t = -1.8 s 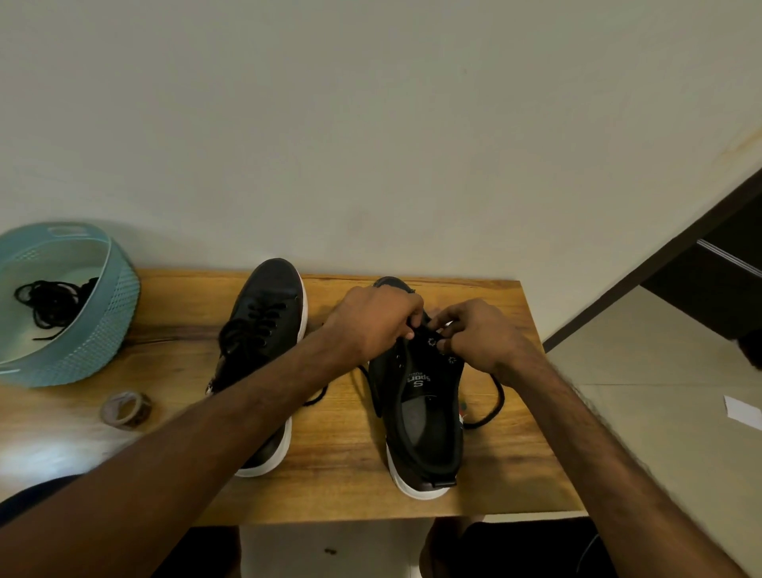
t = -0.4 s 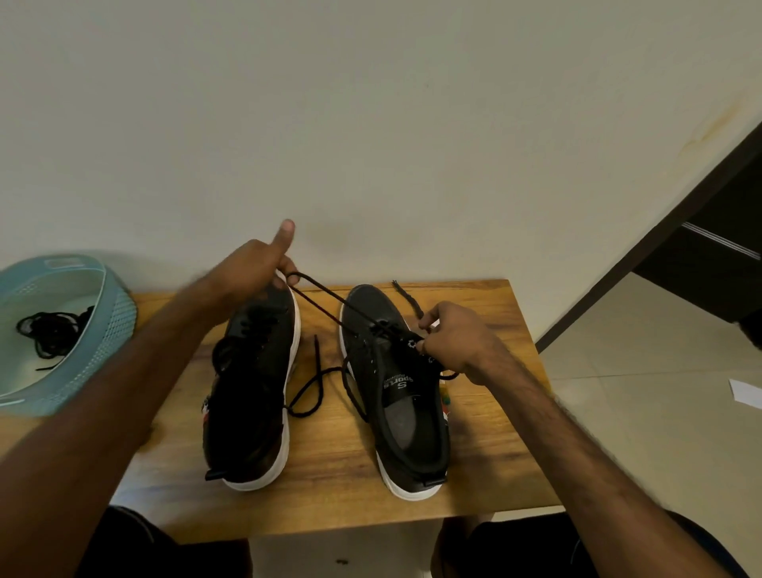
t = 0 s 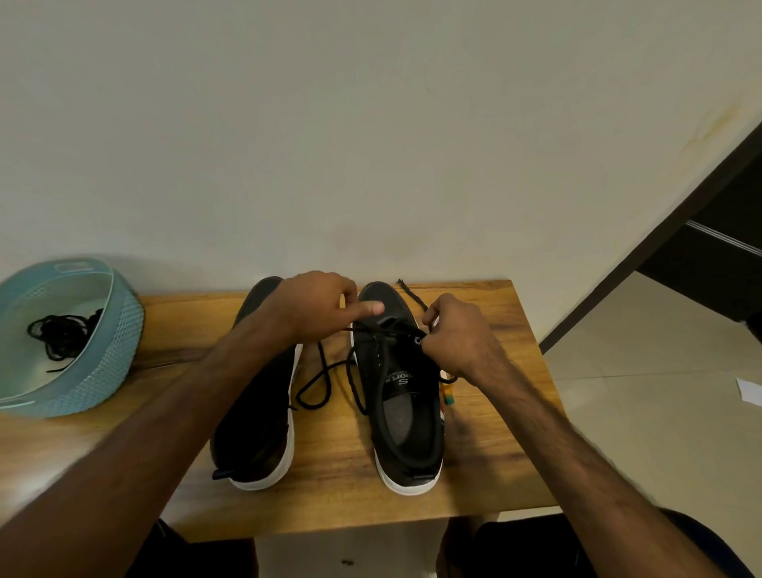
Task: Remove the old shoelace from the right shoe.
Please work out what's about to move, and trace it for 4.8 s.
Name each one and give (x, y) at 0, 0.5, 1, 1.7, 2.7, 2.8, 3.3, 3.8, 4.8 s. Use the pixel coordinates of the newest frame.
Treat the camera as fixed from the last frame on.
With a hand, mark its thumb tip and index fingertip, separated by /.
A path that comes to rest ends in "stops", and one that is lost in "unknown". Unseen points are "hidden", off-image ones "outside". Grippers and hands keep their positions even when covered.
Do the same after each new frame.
black sneaker with white sole: (398, 389) (401, 390) (398, 388) (402, 391) (384, 403) (388, 402) (392, 402) (389, 405) (381, 404)
old black shoelace: (356, 333) (404, 334) (332, 326) (405, 334) (381, 345) (385, 340) (381, 341) (383, 341) (371, 352)
left hand: (382, 306)/(347, 308) (399, 328)/(392, 318) (252, 276)/(250, 280) (401, 322)/(388, 311) (371, 346)/(367, 357) (379, 330)/(367, 335) (395, 341)/(379, 379) (388, 347)/(376, 379) (363, 340)/(373, 359)
right hand: (426, 341)/(427, 320) (425, 343)/(425, 321) (426, 341)/(425, 328) (422, 340)/(424, 320) (398, 348)/(388, 348) (395, 340)/(390, 347) (395, 343)/(385, 351) (397, 341)/(389, 348) (385, 349)/(380, 346)

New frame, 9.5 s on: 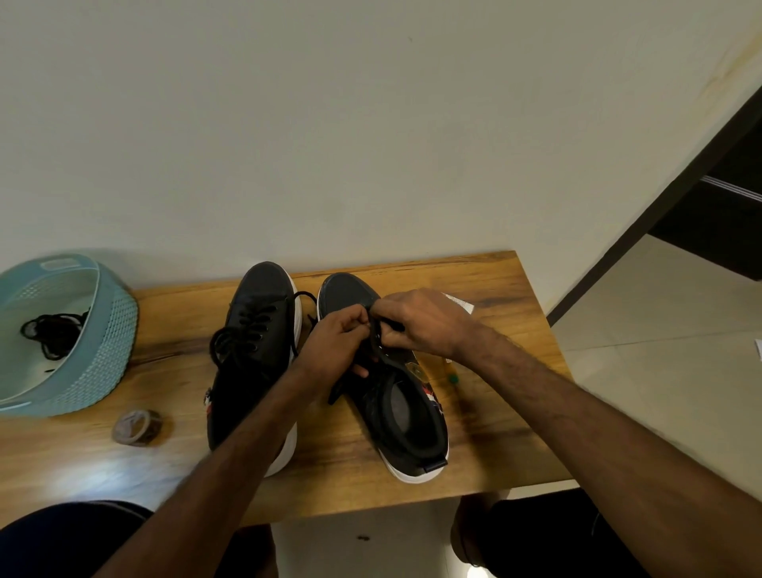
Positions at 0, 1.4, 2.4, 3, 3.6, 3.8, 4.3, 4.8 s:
black sneaker with white sole: (385, 380) (399, 390) (413, 360) (401, 378) (404, 382) (402, 378) (391, 377) (392, 377)
old black shoelace: (373, 322) (316, 342) (336, 368) (336, 363) (368, 332) (379, 317) (370, 317) (401, 271)
left hand: (368, 325)/(372, 335) (398, 328)/(389, 356) (415, 379)/(402, 410) (310, 320)/(317, 332) (401, 345)/(353, 334) (397, 347)/(350, 326) (349, 318)/(348, 334) (342, 317)/(342, 340)
right hand: (384, 326)/(386, 329) (408, 340)/(406, 331) (418, 293)/(419, 306) (425, 311)/(422, 303) (382, 324)/(381, 320) (380, 305)/(382, 304) (374, 317)/(380, 307) (447, 229)/(439, 242)

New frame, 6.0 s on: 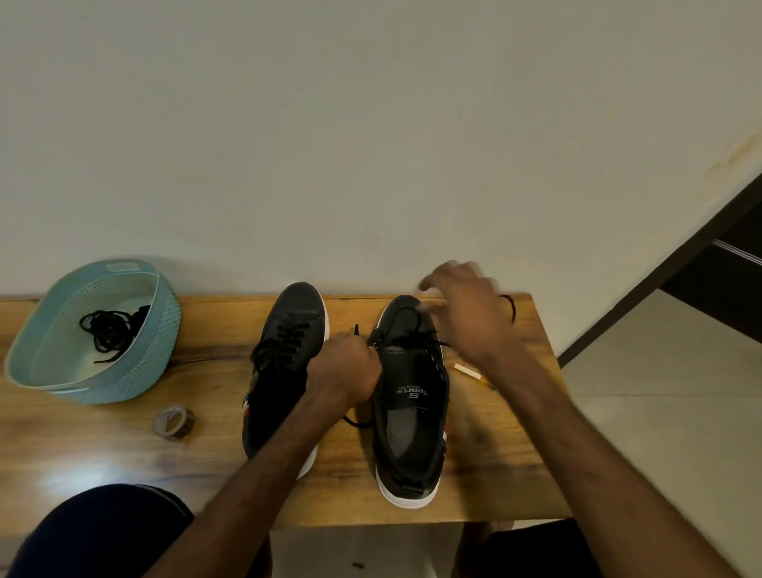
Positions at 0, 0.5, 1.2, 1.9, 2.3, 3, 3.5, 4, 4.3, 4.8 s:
black sneaker with white sole: (410, 399) (408, 399) (408, 400) (411, 406) (416, 408) (417, 412) (414, 412) (418, 413) (421, 413) (423, 406)
old black shoelace: (419, 335) (480, 331) (379, 336) (440, 346) (394, 351) (408, 347) (453, 360) (444, 363) (453, 361) (305, 283)
left hand: (370, 342)/(366, 364) (366, 342)/(361, 357) (369, 339)/(367, 348) (379, 348)/(381, 360) (391, 375)/(378, 345) (397, 379)/(388, 351) (394, 317)/(390, 314) (431, 331)/(420, 357) (434, 343)/(433, 344) (185, 232)/(189, 233)
right hand: (425, 305)/(421, 290) (487, 272)/(491, 282) (379, 337)/(382, 327) (423, 291)/(432, 298) (396, 331)/(397, 343) (394, 330)/(405, 330) (448, 321)/(431, 322) (452, 350)/(437, 350) (454, 353)/(445, 348) (459, 349)/(451, 344)

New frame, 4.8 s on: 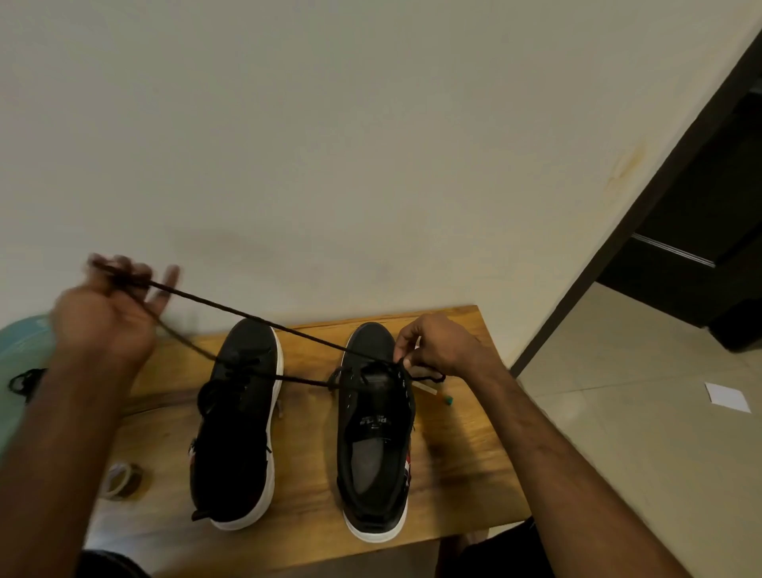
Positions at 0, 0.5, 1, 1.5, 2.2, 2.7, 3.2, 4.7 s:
old black shoelace: (250, 319) (313, 400) (333, 320) (337, 369) (329, 347) (319, 423) (283, 310) (306, 399)
left hand: (116, 282)/(118, 283) (349, 331)/(347, 330) (299, 295)/(309, 308) (350, 343)/(358, 352) (320, 332)/(318, 332) (350, 355)/(348, 358) (177, 220)/(171, 221) (353, 359)/(343, 356)
right hand: (408, 367)/(399, 364) (403, 368)/(391, 365) (408, 355)/(402, 355) (400, 361)/(393, 359) (406, 356)/(392, 359) (367, 337)/(385, 365) (367, 370)/(386, 380) (347, 391)/(371, 358)

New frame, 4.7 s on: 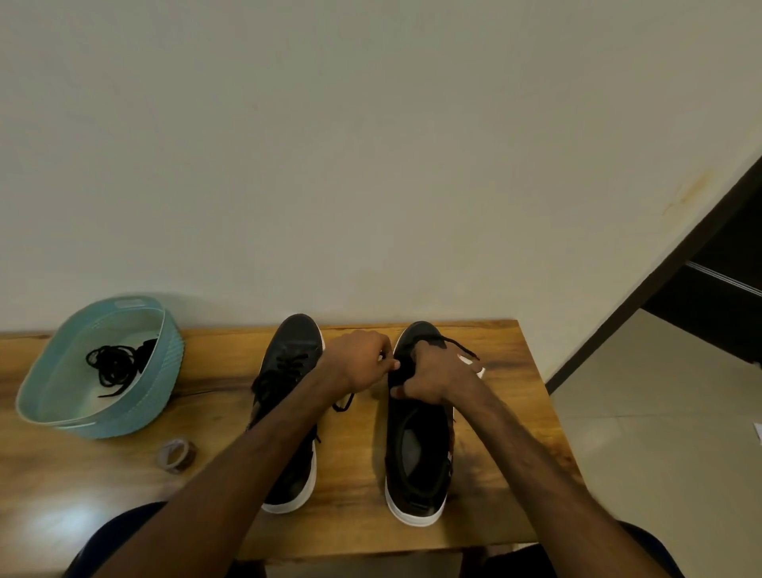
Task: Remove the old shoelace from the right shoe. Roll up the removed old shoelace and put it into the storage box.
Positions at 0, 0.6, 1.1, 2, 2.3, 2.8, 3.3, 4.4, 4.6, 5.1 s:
black sneaker with white sole: (419, 423) (417, 424) (416, 421) (415, 422) (418, 422) (425, 418) (421, 412) outside stops
old black shoelace: (350, 397) (373, 353) (304, 274) (363, 344) (398, 336) (337, 317) (336, 309) (308, 393) (296, 401) (219, 414)
left hand: (398, 362)/(387, 359) (391, 299)/(391, 325) (263, 218)/(276, 233) (375, 333)/(371, 329) (400, 359)/(392, 338) (306, 308)/(316, 289) (328, 280)/(323, 276) (272, 379)/(291, 390) (239, 359)/(267, 372) (210, 197)/(334, 279)
right hand: (392, 393)/(414, 363) (401, 385)/(412, 329) (401, 383)/(407, 339) (397, 371)/(412, 367) (401, 375)/(411, 370) (419, 367)/(422, 369) (407, 360)/(407, 359) (347, 377)/(332, 378) (359, 346)/(344, 384) unknown

